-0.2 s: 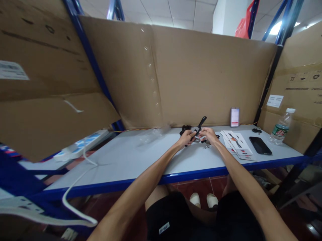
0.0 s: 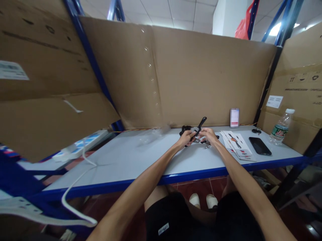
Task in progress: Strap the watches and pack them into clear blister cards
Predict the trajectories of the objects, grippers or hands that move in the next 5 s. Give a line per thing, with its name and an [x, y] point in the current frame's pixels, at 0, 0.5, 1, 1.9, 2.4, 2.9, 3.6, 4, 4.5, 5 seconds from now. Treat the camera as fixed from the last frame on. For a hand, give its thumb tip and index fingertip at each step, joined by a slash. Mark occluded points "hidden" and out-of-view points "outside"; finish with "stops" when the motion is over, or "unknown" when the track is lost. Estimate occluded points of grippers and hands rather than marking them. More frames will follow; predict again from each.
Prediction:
black smartwatch with strap: [197, 131] [195, 130] [186, 129] [191, 132] [191, 133] [191, 133] [192, 130] stops
left hand: [198, 131]/[194, 136] [197, 131]/[194, 134] [187, 131]/[187, 131] [190, 132]/[190, 133] [190, 133]/[190, 133] [190, 132]/[191, 132] [190, 127]/[191, 133] [192, 127]/[191, 131] stops
right hand: [197, 132]/[199, 134] [201, 130]/[201, 132] [206, 138]/[203, 135] [195, 128]/[195, 127] [193, 128]/[192, 129] [195, 128]/[194, 128] [191, 126]/[195, 133] [194, 124]/[194, 129] [195, 128]/[194, 130] [195, 127]/[194, 128]

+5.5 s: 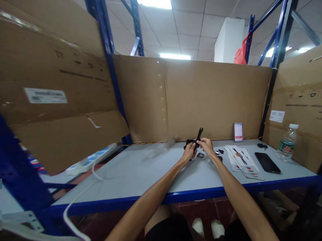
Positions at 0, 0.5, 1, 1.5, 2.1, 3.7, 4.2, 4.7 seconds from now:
black smartwatch with strap: [197, 143] [198, 142] [195, 140] [195, 139] [198, 141] [185, 140] [188, 141] [188, 139]
left hand: [198, 142]/[196, 147] [200, 142]/[197, 146] [198, 141]/[195, 145] [198, 142]/[195, 145] [200, 143]/[196, 147] [187, 141]/[186, 144] stops
right hand: [196, 140]/[199, 144] [198, 140]/[200, 144] [199, 140]/[199, 141] [199, 140]/[198, 140] [196, 141]/[198, 143] [209, 143]/[204, 143] unknown

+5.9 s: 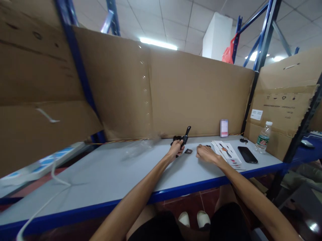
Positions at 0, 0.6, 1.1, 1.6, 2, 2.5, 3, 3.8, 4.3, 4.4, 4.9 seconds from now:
black smartwatch with strap: [184, 140] [185, 147] [185, 149] stops
left hand: [184, 140]/[182, 143] [187, 147]/[185, 149] stops
right hand: [198, 154]/[198, 154] [187, 142]/[185, 140] [187, 145]/[184, 143] [188, 147]/[182, 146] [185, 147]/[182, 145] [184, 147]/[184, 145] [188, 147]/[185, 145] [188, 147]/[184, 145] [187, 147]/[183, 146] [188, 147]/[184, 145] [186, 148]/[183, 146]

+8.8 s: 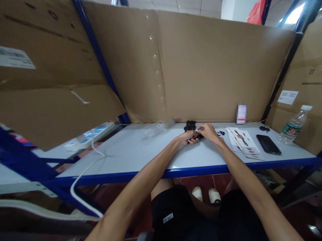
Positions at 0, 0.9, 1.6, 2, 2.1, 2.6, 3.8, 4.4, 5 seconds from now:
black smartwatch with strap: [197, 136] [197, 135] [199, 135] [199, 136] [199, 135] [198, 136] [199, 134] [196, 124] [197, 122]
left hand: [199, 136]/[199, 134] [199, 136]/[200, 134] [199, 136]/[201, 134] [199, 137]/[200, 134] [199, 137]/[200, 134] [199, 137]/[200, 135] [200, 133]/[199, 133] [196, 123]/[197, 123] [197, 121]/[198, 119]
right hand: [199, 131]/[197, 130] [200, 128]/[196, 128] [202, 128]/[198, 128] [201, 128]/[197, 128] [201, 128]/[198, 128] [201, 128]/[198, 128] [202, 127]/[199, 127] [202, 124]/[199, 128] [198, 124]/[200, 128]

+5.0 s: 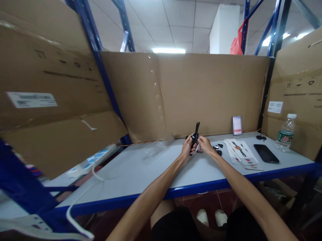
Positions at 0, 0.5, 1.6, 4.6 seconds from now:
left hand: [195, 136]/[195, 134] [195, 136]/[195, 138] [202, 141]/[201, 142] [200, 141]/[195, 134]
right hand: [196, 139]/[198, 143] [196, 139]/[198, 142] [198, 135]/[199, 140] [198, 135]/[198, 135]

